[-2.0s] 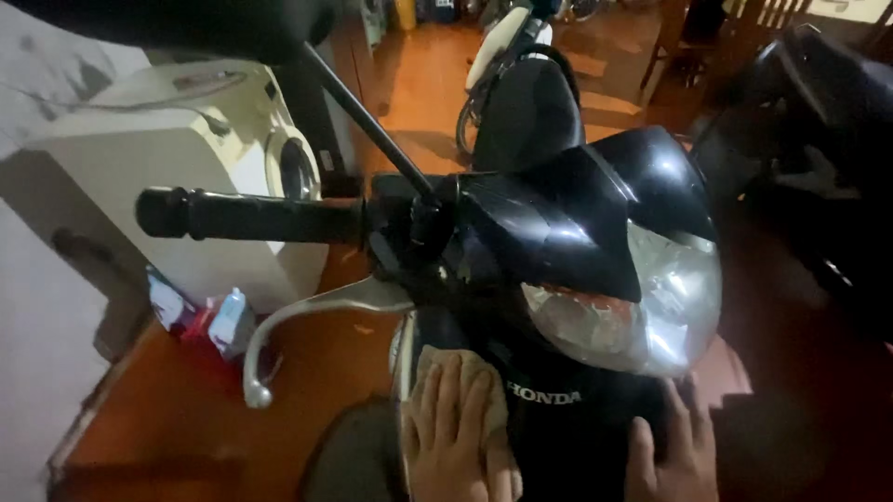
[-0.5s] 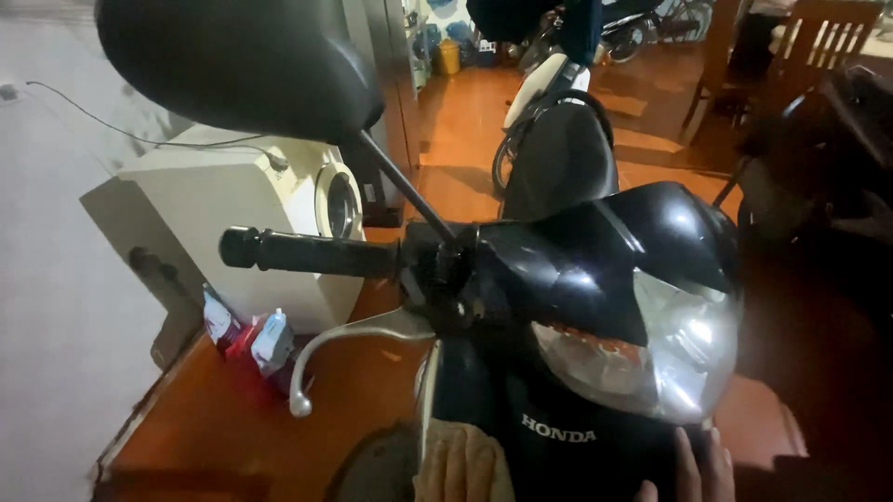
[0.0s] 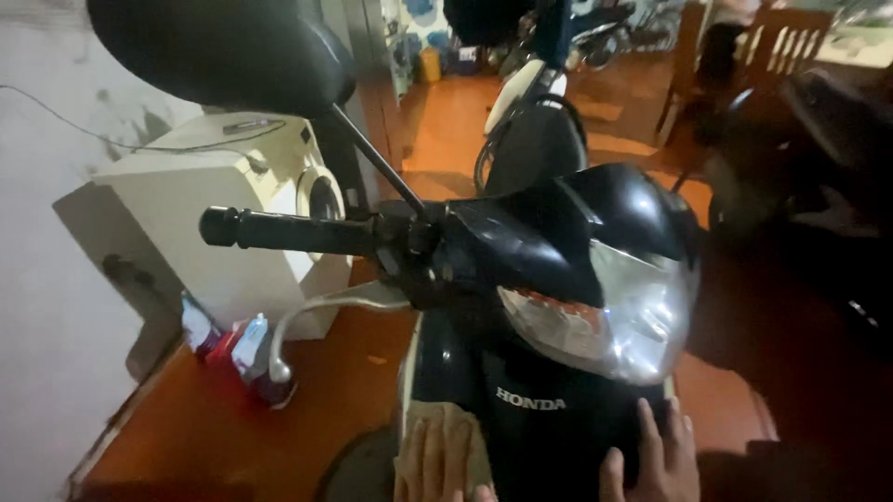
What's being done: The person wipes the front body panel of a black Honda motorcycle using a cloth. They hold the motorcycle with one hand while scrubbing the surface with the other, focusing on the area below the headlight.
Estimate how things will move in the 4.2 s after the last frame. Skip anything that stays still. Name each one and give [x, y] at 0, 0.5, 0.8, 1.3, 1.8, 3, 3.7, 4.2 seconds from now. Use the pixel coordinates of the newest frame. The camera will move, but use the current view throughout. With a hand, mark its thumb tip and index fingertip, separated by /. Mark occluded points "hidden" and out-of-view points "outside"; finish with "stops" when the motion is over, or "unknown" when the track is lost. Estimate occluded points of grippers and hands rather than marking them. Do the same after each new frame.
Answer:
beige cleaning cloth: [444, 446] [472, 479] [483, 493] [465, 480] [452, 446] [448, 478] [455, 479] outside
left hand: [495, 460]/[462, 414] [499, 482]/[486, 422] outside/[502, 445] [502, 485]/[481, 421] [487, 453]/[475, 395] [485, 477]/[464, 422] [491, 471]/[477, 421] [480, 499]/[463, 434]
right hand: [613, 453]/[642, 403] [609, 453]/[628, 405] outside/[621, 480] outside/[616, 499] outside/[618, 497] outside/[616, 484] outside/[613, 452] outside/[615, 470]

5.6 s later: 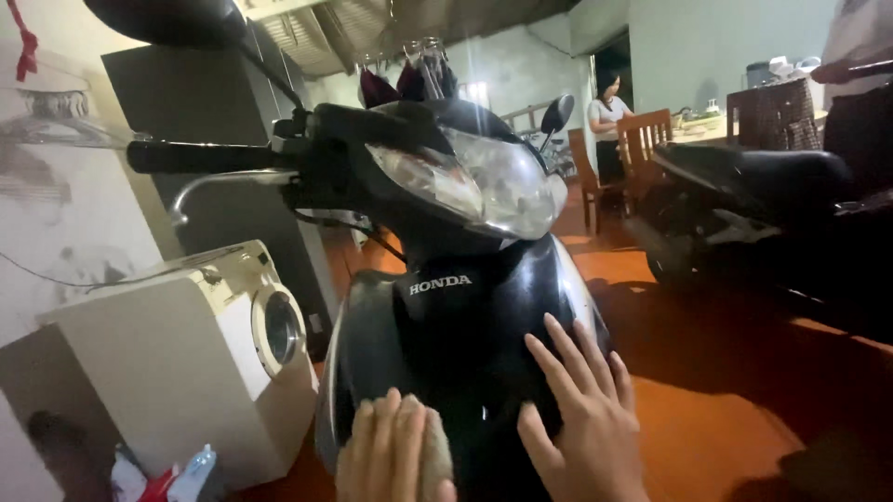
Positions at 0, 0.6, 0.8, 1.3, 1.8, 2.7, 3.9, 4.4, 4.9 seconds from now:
beige cleaning cloth: [412, 449] [369, 391] [405, 460] [356, 315] [396, 417] [426, 482] [363, 370] [373, 398] [383, 407]
left hand: [451, 452]/[415, 394] [389, 363]/[378, 312] [458, 473]/[423, 402] [375, 306]/[377, 291] [437, 412]/[417, 352] [458, 459]/[454, 447] [377, 317]/[375, 304] [400, 368]/[376, 329] [409, 378]/[395, 334]
right hand: [524, 404]/[524, 334] [533, 409]/[529, 340] [529, 406]/[527, 339] [531, 406]/[525, 336] [534, 403]/[528, 336] [542, 403]/[526, 347] [550, 396]/[530, 333] [547, 409]/[527, 340] [543, 405]/[527, 339]

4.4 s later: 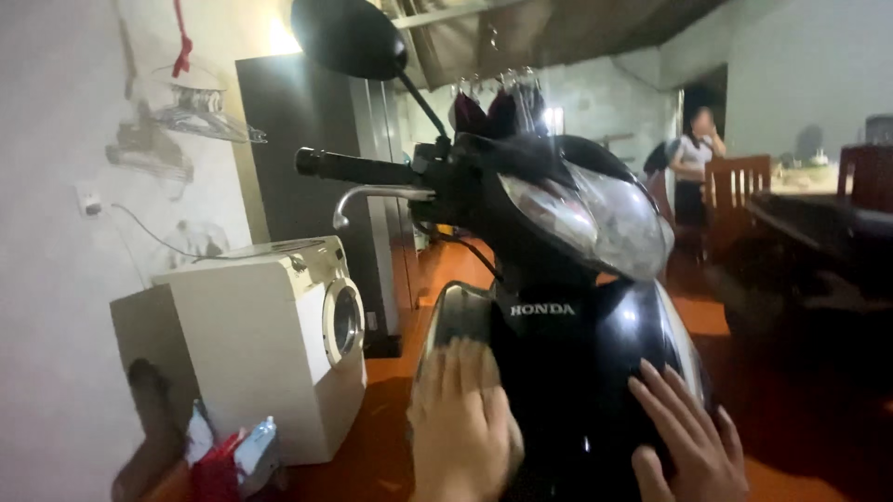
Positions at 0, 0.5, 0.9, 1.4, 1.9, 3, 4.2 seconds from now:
beige cleaning cloth: [465, 402] [477, 412] [464, 390] [474, 417] [473, 410] [465, 400] [466, 400]
left hand: [496, 378]/[472, 338] [507, 390]/[492, 345] [489, 356]/[478, 321] [502, 407]/[495, 352] [499, 407]/[493, 351] [489, 401]/[476, 341] [488, 399]/[477, 340]
right hand: [642, 448]/[627, 374] [638, 443]/[626, 373] [630, 432]/[619, 369] [637, 437]/[628, 370] [634, 437]/[621, 372] [624, 440]/[613, 369] [621, 441]/[610, 372]

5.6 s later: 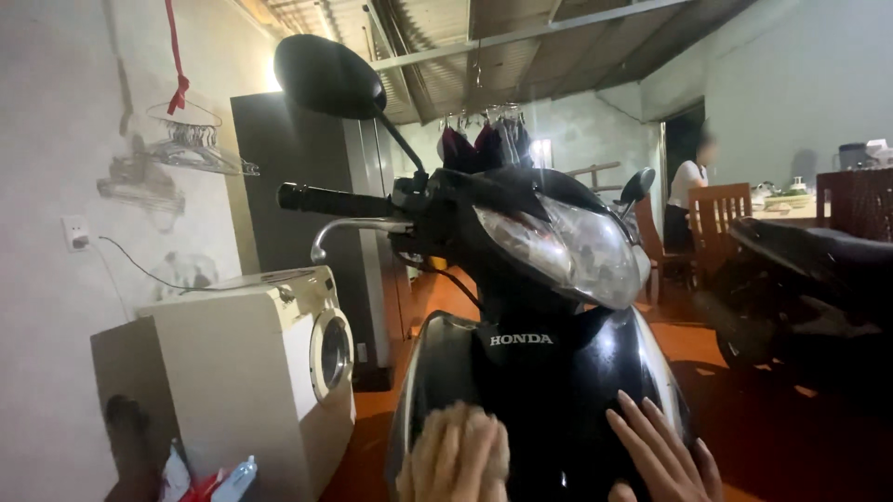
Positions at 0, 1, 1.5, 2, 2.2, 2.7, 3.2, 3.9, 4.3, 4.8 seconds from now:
beige cleaning cloth: [455, 452] [459, 383] [491, 461] [445, 386] [479, 477] [452, 364] [519, 501] [563, 469] [605, 408] [587, 495]
left hand: [500, 444]/[491, 401] [482, 365]/[467, 326] [524, 426]/[516, 421] [472, 350]/[468, 327] [525, 458]/[512, 440] [471, 337]/[469, 315] [577, 490]/[569, 471] outside/[622, 428] [474, 439]/[469, 393] [471, 447]/[471, 399]
right hand: [608, 467]/[603, 407] [627, 470]/[609, 396] [622, 472]/[610, 403] [628, 472]/[608, 402] [613, 470]/[610, 408] [621, 466]/[615, 402] [634, 490]/[615, 411] [674, 436]/[650, 402] [562, 434]/[573, 365] outside/[587, 432]

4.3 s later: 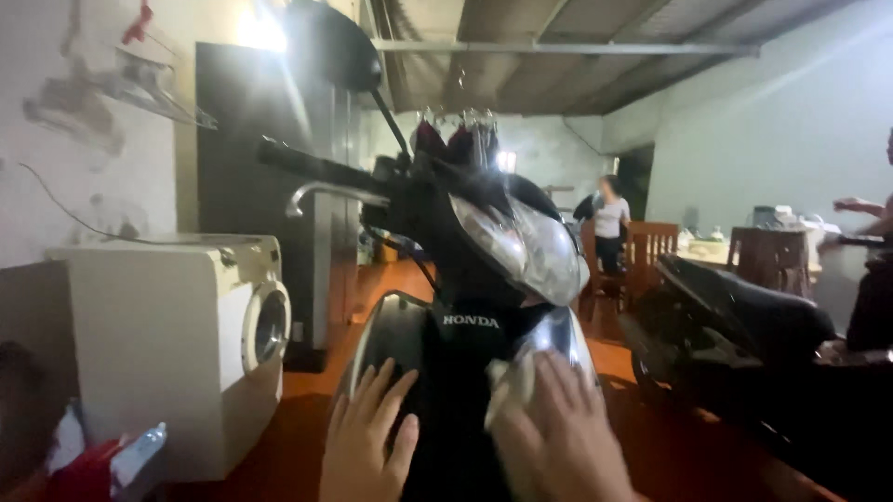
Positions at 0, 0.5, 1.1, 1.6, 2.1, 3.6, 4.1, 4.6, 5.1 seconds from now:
beige cleaning cloth: [533, 397] [505, 470] [560, 455] [597, 465] [546, 423] outside [455, 474] [469, 476] [470, 467]
left hand: [414, 414]/[415, 373] [411, 419]/[416, 378] [410, 417]/[413, 377] [414, 420]/[417, 379] [411, 421]/[415, 379] [414, 423]/[417, 381] [414, 422]/[418, 381] [405, 412]/[416, 380] outside/[526, 428]
right hand: [493, 416]/[512, 358] outside/[515, 416] [548, 483]/[555, 419] [592, 442]/[610, 412] [535, 431]/[532, 382] outside/[455, 475] outside/[449, 396] [551, 426]/[538, 381] [561, 435]/[545, 390]

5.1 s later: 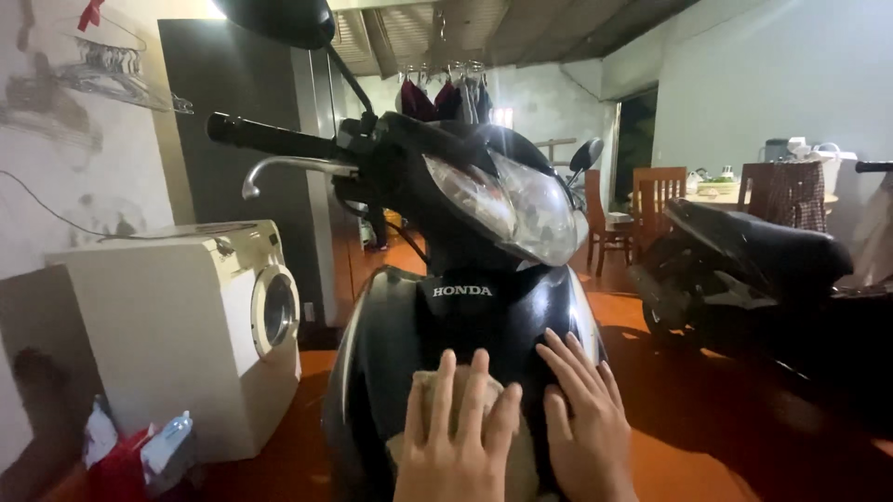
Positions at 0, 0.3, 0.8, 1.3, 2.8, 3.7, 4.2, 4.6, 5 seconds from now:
beige cleaning cloth: [463, 430] [464, 417] [439, 431] [455, 393] [465, 437] [409, 416] [478, 426] [469, 410] [466, 467]
left hand: [539, 461]/[515, 387] [508, 409]/[512, 350] [475, 469]/[464, 400] [499, 419]/[511, 383] [512, 480]/[499, 422] [366, 416]/[345, 428] [474, 462]/[481, 394] [520, 450]/[506, 362] [522, 449]/[496, 413]

